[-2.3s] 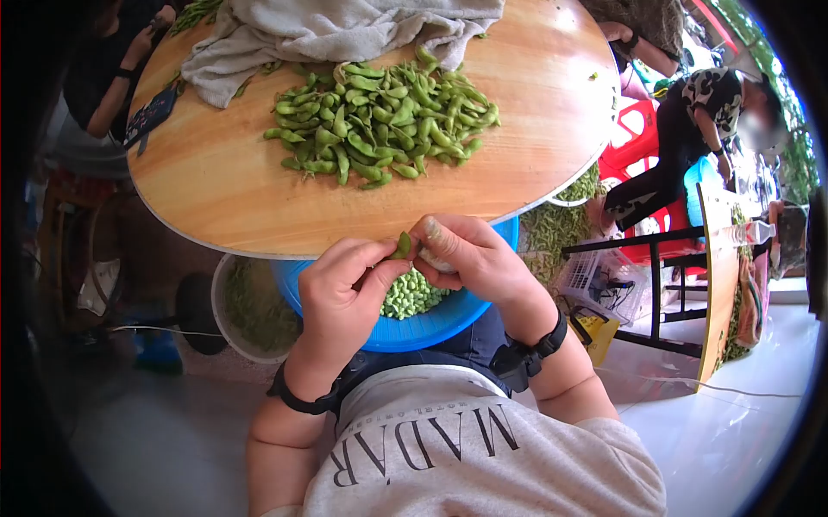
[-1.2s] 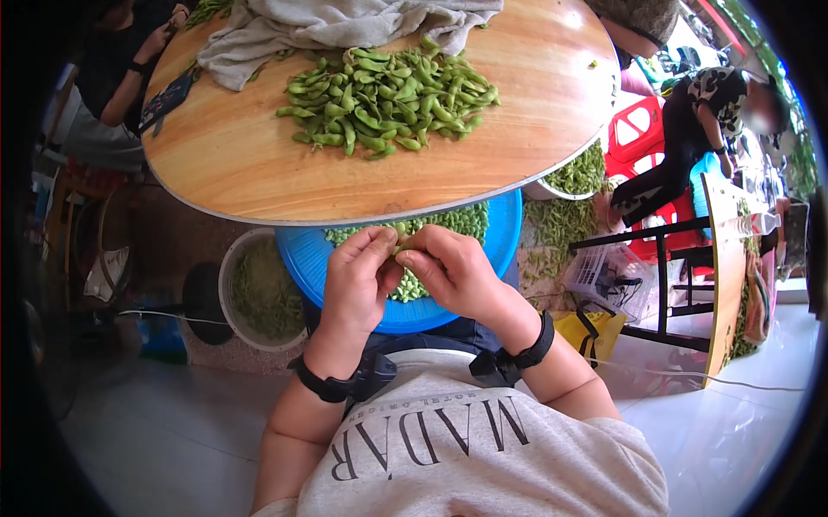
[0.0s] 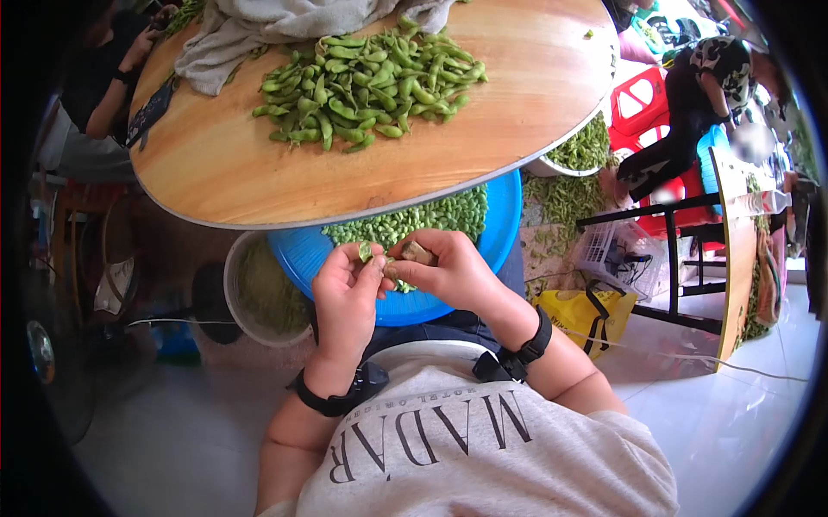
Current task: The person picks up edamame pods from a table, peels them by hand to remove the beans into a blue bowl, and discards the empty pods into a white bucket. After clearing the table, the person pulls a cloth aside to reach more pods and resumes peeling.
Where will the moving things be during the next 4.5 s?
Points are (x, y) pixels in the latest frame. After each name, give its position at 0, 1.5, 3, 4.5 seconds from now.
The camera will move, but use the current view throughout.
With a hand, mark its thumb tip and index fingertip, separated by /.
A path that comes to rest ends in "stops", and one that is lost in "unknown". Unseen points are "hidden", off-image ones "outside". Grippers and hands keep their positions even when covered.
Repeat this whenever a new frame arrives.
green edamame pod: hidden (354, 164) (396, 235) hidden
green edamame pod: hidden (360, 145) (360, 145) (361, 203)
left hand: (381, 258)/(380, 250) (346, 179)/(344, 154) (382, 224)/(394, 237) (355, 212)/(350, 192)
right hand: (391, 267)/(399, 263) (382, 128)/(378, 151) (405, 237)/(421, 248) (390, 161)/(385, 196)

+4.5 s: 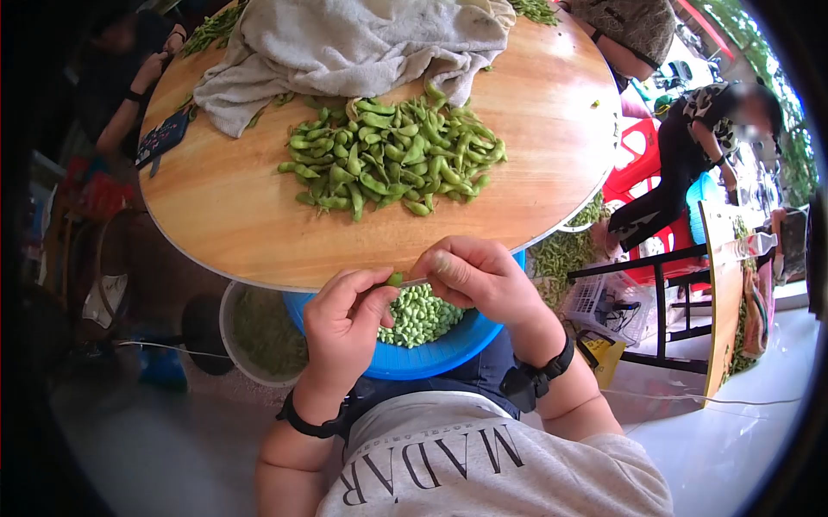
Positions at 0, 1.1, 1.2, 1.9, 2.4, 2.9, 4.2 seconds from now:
green edamame pod: (393, 279) (413, 316) (411, 318) (406, 310) hidden hidden hidden
left hand: (392, 292)/(389, 273) (407, 328)/(407, 324) (407, 329)/(408, 327) (410, 318)/(415, 320) (406, 310)/(413, 319) (388, 318)/(395, 324) (298, 324)/(300, 314)
right hand: (433, 254)/(423, 281) (427, 317)/(420, 339) (423, 318)/(420, 341) (418, 313)/(422, 324) (425, 308)/(428, 319) (433, 348)/(449, 339) (423, 221)/(429, 211)

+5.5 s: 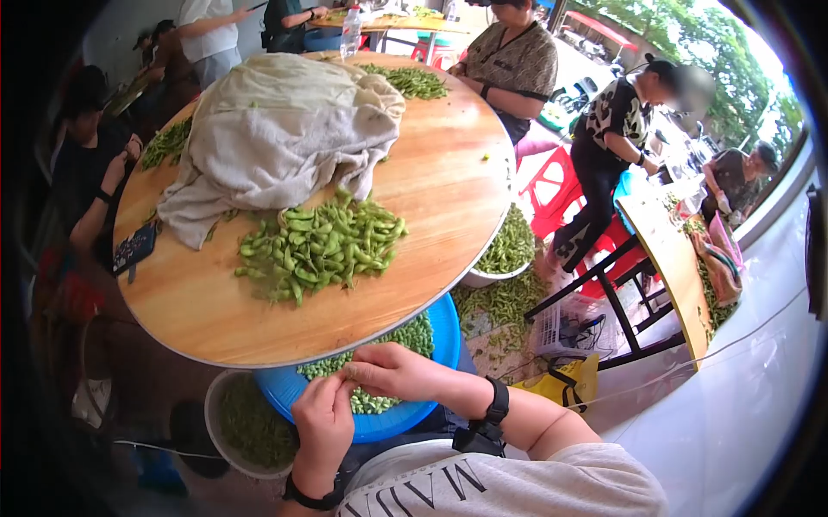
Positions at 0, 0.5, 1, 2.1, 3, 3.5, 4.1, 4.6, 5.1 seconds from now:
green edamame pod: (344, 375) (344, 387) (344, 398) hidden hidden hidden hidden hidden hidden
green edamame pod: hidden hidden hidden (310, 290) (333, 368) stops
left hand: (347, 382)/(346, 373) (329, 374)/(340, 380) (336, 399)/(347, 404) (301, 330)/(301, 316) (332, 369)/(330, 363) (344, 385)/(329, 374) (339, 386)/(328, 378) (338, 385)/(334, 380) (339, 382)/(329, 371)
right hand: (348, 367)/(351, 382) (336, 374)/(351, 375) (351, 410)/(353, 390) (325, 296)/(328, 292) (339, 356)/(343, 357) (337, 348)/(343, 379) (330, 361)/(336, 383) (330, 371)/(341, 382) (341, 358)/(345, 374)

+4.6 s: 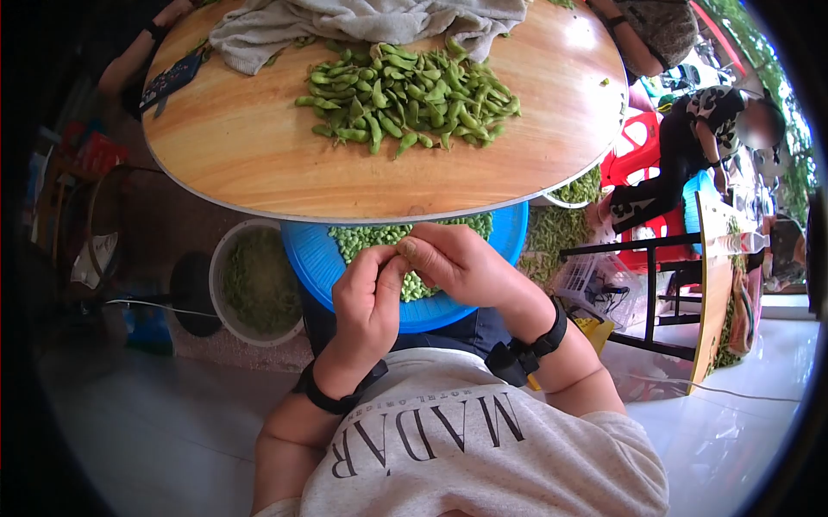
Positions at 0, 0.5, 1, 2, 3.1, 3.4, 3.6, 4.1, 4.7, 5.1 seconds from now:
green edamame pod: (400, 255) (408, 250) (409, 252) (228, 274) hidden hidden hidden hidden hidden hidden
green edamame pod: hidden hidden hidden hidden (437, 212) (433, 224) (422, 220) (413, 232) (406, 268) (409, 279)
left hand: (402, 266)/(399, 258) (406, 262)/(400, 245) (408, 247)/(411, 253) (229, 278)/(225, 270) (433, 236)/(432, 211) (431, 245)/(430, 223) (417, 238)/(413, 225) (404, 232)/(415, 246) (409, 274)/(415, 285) (405, 280)/(403, 290)
right hand: (405, 246)/(408, 263) (422, 232)/(417, 254) (414, 246)/(415, 246) (375, 150)/(399, 142) (457, 188)/(451, 230) (445, 207)/(444, 239) (439, 210)/(432, 239) (425, 239)/(429, 214) (430, 276)/(428, 263) (425, 281)/(418, 271)

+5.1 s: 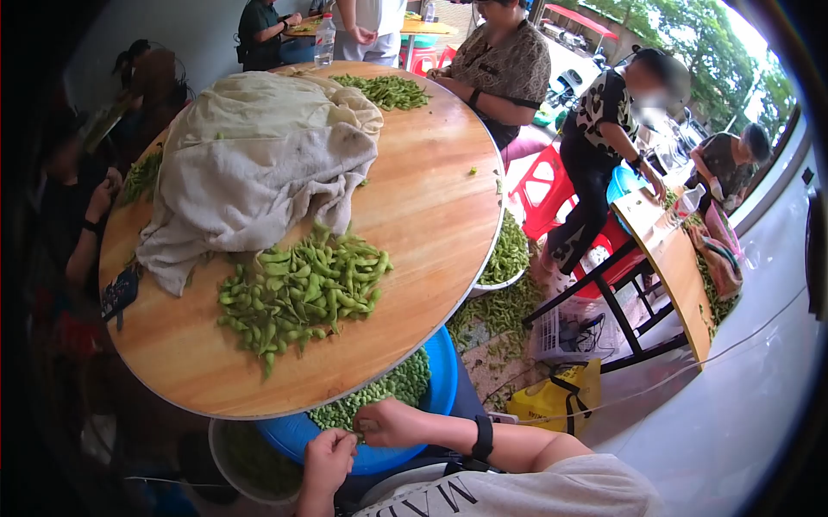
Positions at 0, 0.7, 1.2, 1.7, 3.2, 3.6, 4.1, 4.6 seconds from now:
green edamame pod: (354, 436) (356, 427) (351, 425) (329, 448) hidden hidden hidden hidden
green edamame pod: (268, 363) (268, 363) (268, 363) (268, 363) (319, 425) (317, 436) (331, 443) (339, 439)
left hand: (352, 437)/(355, 445) (350, 428)/(354, 434) (338, 431)/(337, 438) (328, 446)/(331, 451) (315, 435)/(306, 431) (311, 446)/(301, 443) (317, 443)/(322, 445) (329, 441)/(334, 442)
right hand: (367, 434)/(359, 427) (365, 425)/(361, 419) (362, 409)/(362, 404) (351, 432)/(349, 424) (312, 419)/(326, 433) (307, 435)/(320, 444) (328, 450)/(339, 435) (340, 442)/(341, 434)

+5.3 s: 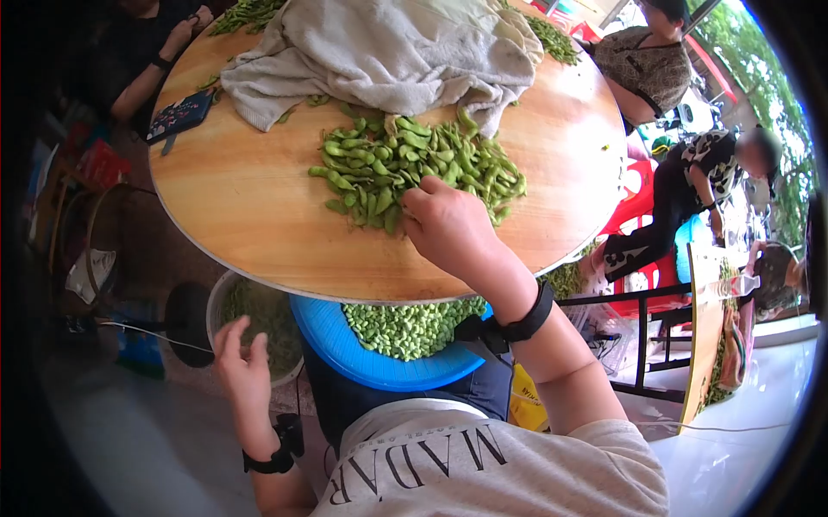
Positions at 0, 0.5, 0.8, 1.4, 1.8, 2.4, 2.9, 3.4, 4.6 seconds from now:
green edamame pod: hidden (411, 292) (430, 327) (419, 333) (410, 343) (338, 355) hidden hidden hidden
green edamame pod: hidden (412, 230) (412, 230) (412, 230) (412, 230) (412, 230) (404, 262) (431, 319) (417, 361)
left hand: (254, 334)/(246, 320) (409, 306)/(415, 299) (423, 338)/(420, 327) (416, 344)/(415, 342) (400, 341)/(407, 344) (335, 359)/(335, 354) (369, 282)/(394, 285) (437, 333)/(435, 316) (409, 352)/(408, 351)
right hand: (408, 219)/(418, 214) (424, 294)/(421, 282) (450, 306)/(439, 340) (426, 329)/(433, 346) (416, 346)/(434, 337) (440, 352)/(429, 344) (422, 275)/(418, 260) (461, 301)/(442, 333) (424, 374)/(440, 350)

